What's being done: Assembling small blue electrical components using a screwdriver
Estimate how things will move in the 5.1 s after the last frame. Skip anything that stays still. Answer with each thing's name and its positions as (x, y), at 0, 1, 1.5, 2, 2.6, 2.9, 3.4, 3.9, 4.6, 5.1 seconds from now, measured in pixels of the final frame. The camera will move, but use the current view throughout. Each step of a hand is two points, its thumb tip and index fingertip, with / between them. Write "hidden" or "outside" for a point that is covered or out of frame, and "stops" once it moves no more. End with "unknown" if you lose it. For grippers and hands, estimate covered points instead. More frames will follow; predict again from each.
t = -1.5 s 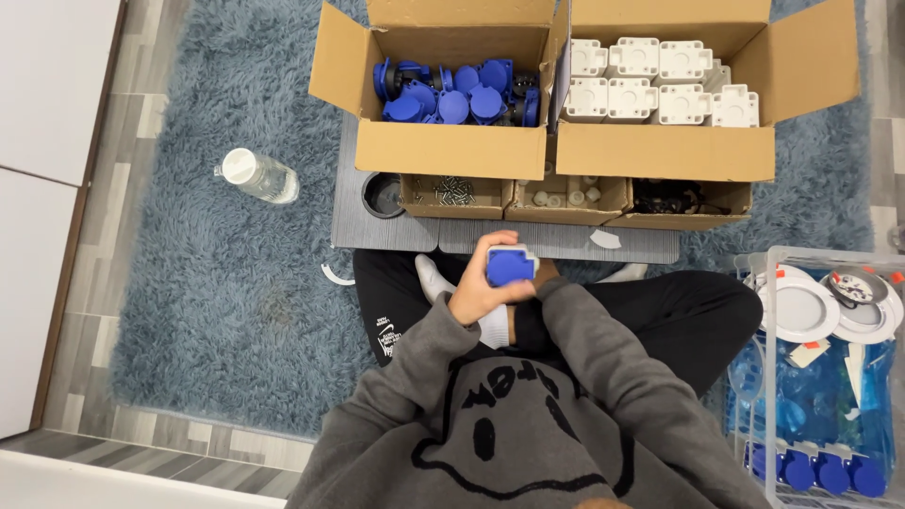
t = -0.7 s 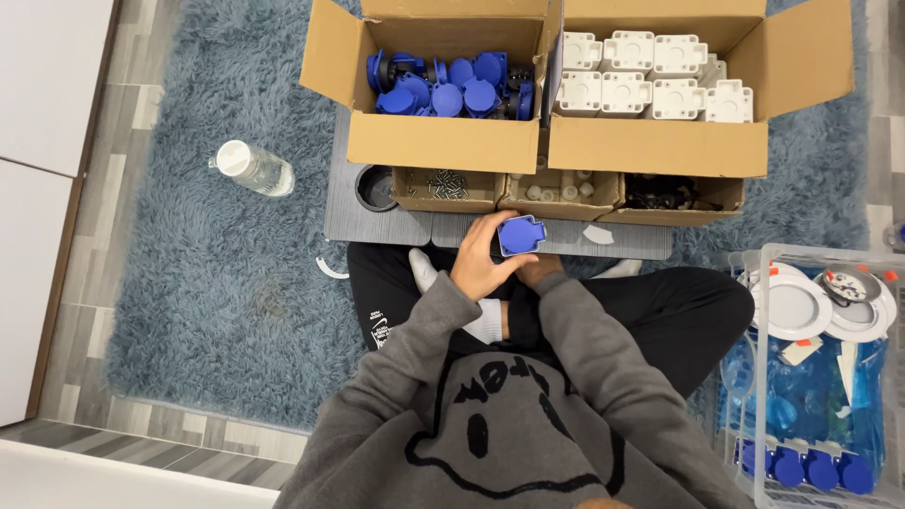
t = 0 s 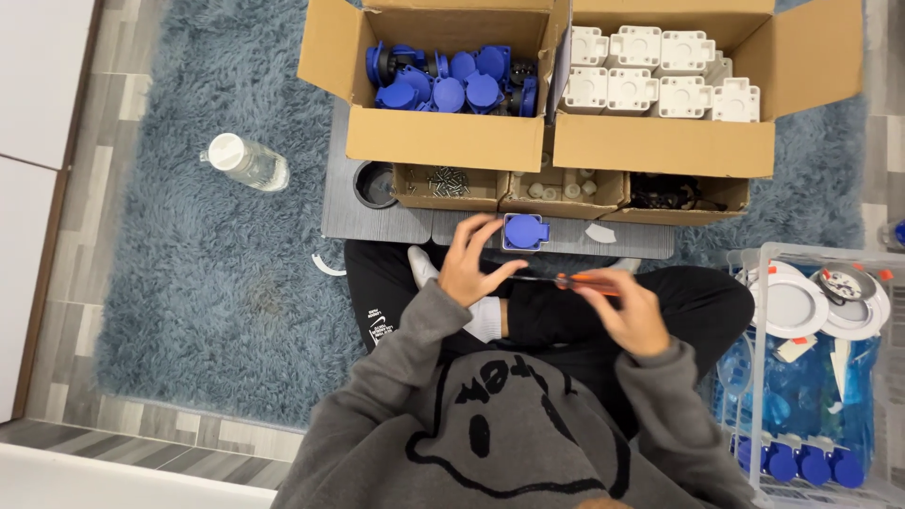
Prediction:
orange-handled screwdriver: (566, 283) (516, 192) (516, 194) (566, 210) (579, 214) (595, 215) (595, 227) (622, 224) (600, 203) (581, 184)
small metal screw: hidden hidden hidden (454, 184) (463, 191) (468, 192) (467, 209) (498, 237) (514, 228) (530, 220)
left hand: (523, 260)/(500, 219) (487, 283)/(482, 275) (485, 283)/(482, 271) (467, 198)/(456, 174) (462, 188)/(466, 184) (462, 202)/(461, 192) (463, 213)/(461, 205) (497, 245)/(496, 233) (548, 259)/(532, 236) (546, 254)/(530, 236)
right hand: (581, 291)/(584, 274) (518, 208)/(532, 191) (522, 211)/(538, 194) (608, 225)/(629, 215) (630, 224)/(649, 215) (661, 226)/(677, 216) (655, 241)/(674, 226) (676, 220)/(745, 181) unknown

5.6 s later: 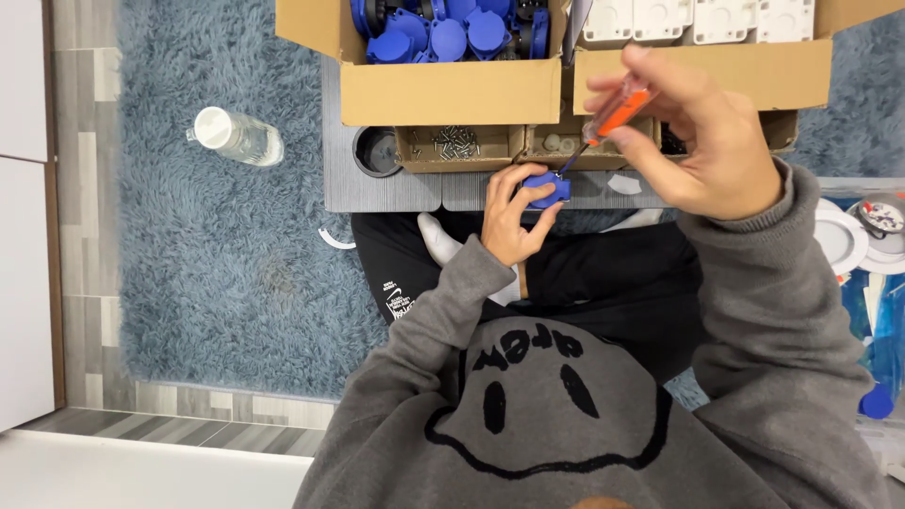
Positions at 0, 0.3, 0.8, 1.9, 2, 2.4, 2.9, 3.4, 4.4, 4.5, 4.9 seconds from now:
right hand: (615, 129)/(631, 57) (574, 118)/(617, 49) (585, 128)/(584, 55) (612, 135)/(577, 58) (600, 141)/(584, 60) (551, 121)/(573, 63) (594, 144)/(581, 62) (564, 134)/(575, 61) (615, 137)/(578, 59) (617, 143)/(579, 67) (570, 118)/(593, 69)

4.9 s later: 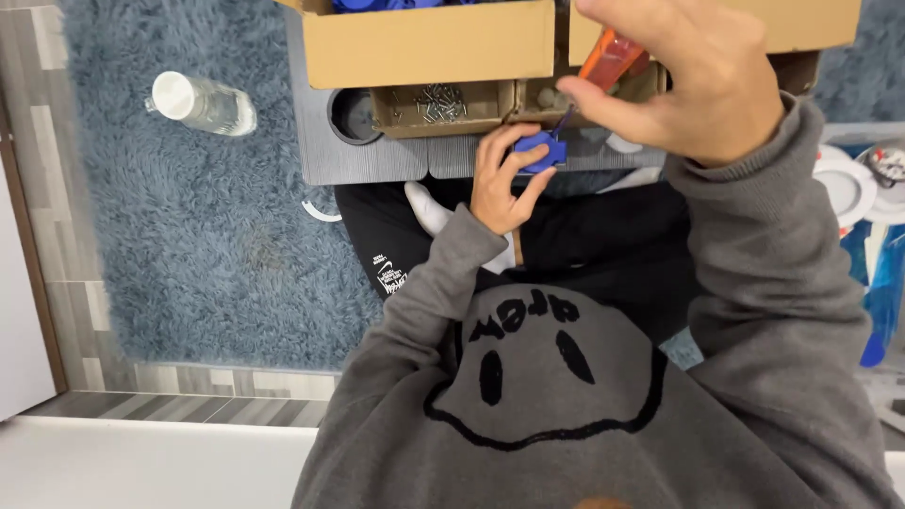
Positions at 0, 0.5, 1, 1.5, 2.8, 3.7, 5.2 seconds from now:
orange-handled screwdriver: (590, 76) (591, 91) (592, 85) (598, 89) (656, 107) (600, 115) (579, 139)
left hand: (550, 169)/(544, 151) (562, 176)/(544, 150) (562, 173)/(544, 152) (563, 167)/(546, 149) (563, 178)/(538, 154) (556, 185)/(531, 154) (466, 198)/(461, 186)
right hand: (564, 69)/(590, 7) (578, 93)/(581, 21) (552, 84)/(624, 54) (617, 88)/outside (713, 81)/(818, 15) (639, 138)/(694, 120) (618, 160)/(662, 157)

